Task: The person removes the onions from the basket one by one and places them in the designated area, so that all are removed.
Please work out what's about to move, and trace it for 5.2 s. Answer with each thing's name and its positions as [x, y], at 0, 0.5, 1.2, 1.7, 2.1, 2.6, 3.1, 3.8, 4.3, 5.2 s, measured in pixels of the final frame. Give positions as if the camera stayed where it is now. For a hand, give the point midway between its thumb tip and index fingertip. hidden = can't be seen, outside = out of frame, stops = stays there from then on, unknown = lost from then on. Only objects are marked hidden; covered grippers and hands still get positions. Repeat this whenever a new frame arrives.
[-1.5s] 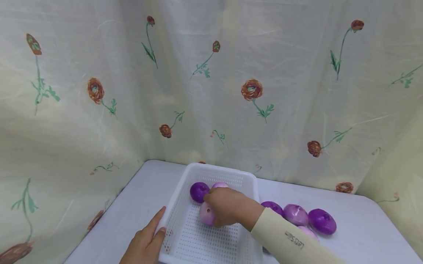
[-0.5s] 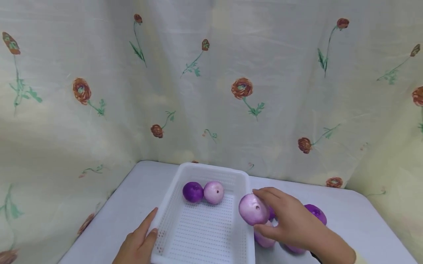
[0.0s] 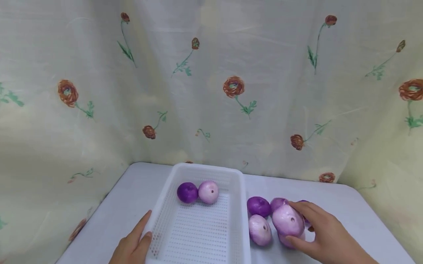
pale purple onion: [288, 221] [315, 236] [324, 240] [323, 240] stops
right hand: [285, 215] [309, 228] [321, 234] stops

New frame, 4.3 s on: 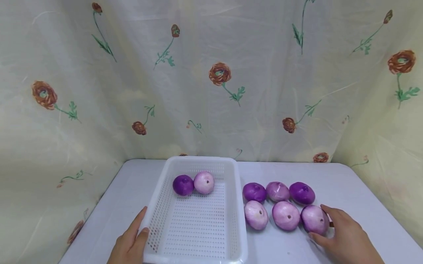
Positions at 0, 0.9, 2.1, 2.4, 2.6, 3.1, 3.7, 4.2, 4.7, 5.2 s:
right hand: [313, 215] [314, 213] [313, 208] [308, 203] [297, 199] [268, 185] [229, 172] [213, 172] [207, 177] [211, 180]

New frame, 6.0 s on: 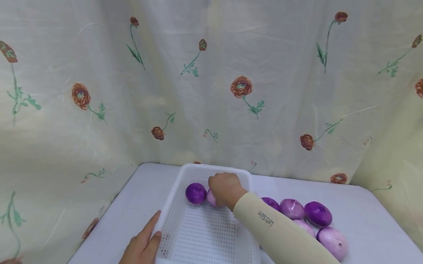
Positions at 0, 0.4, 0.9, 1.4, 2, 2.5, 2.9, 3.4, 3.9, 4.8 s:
pale purple onion: [215, 197] [215, 197] [215, 198] [217, 195] [230, 186] [265, 188] [294, 203] [300, 236] [292, 253] [289, 256]
right hand: [222, 190] [222, 191] [222, 192] [224, 190] [237, 183] [266, 184] [293, 198] [298, 229] [291, 245] [290, 250]

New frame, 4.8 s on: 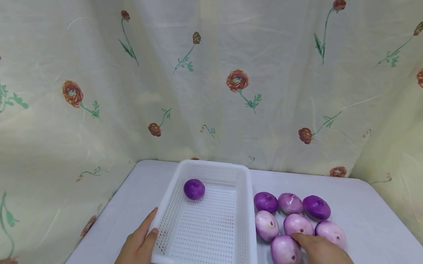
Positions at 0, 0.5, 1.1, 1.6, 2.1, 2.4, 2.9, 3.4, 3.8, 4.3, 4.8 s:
right hand: [288, 244] [287, 243] [287, 242] [288, 242] [293, 243] [291, 243] [285, 236] [260, 204] [230, 183] [208, 173] [201, 183]

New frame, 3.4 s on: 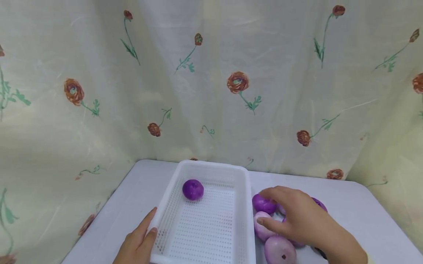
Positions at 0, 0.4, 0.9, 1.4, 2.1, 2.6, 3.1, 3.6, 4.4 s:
dark purple onion: [193, 190] [193, 190] [193, 190] [193, 190] [192, 191] [195, 191] [202, 191] [230, 193] [299, 234]
right hand: [259, 204] [230, 184] [208, 173] [200, 183] [200, 189] [203, 189] [210, 189] [234, 190] [296, 230]

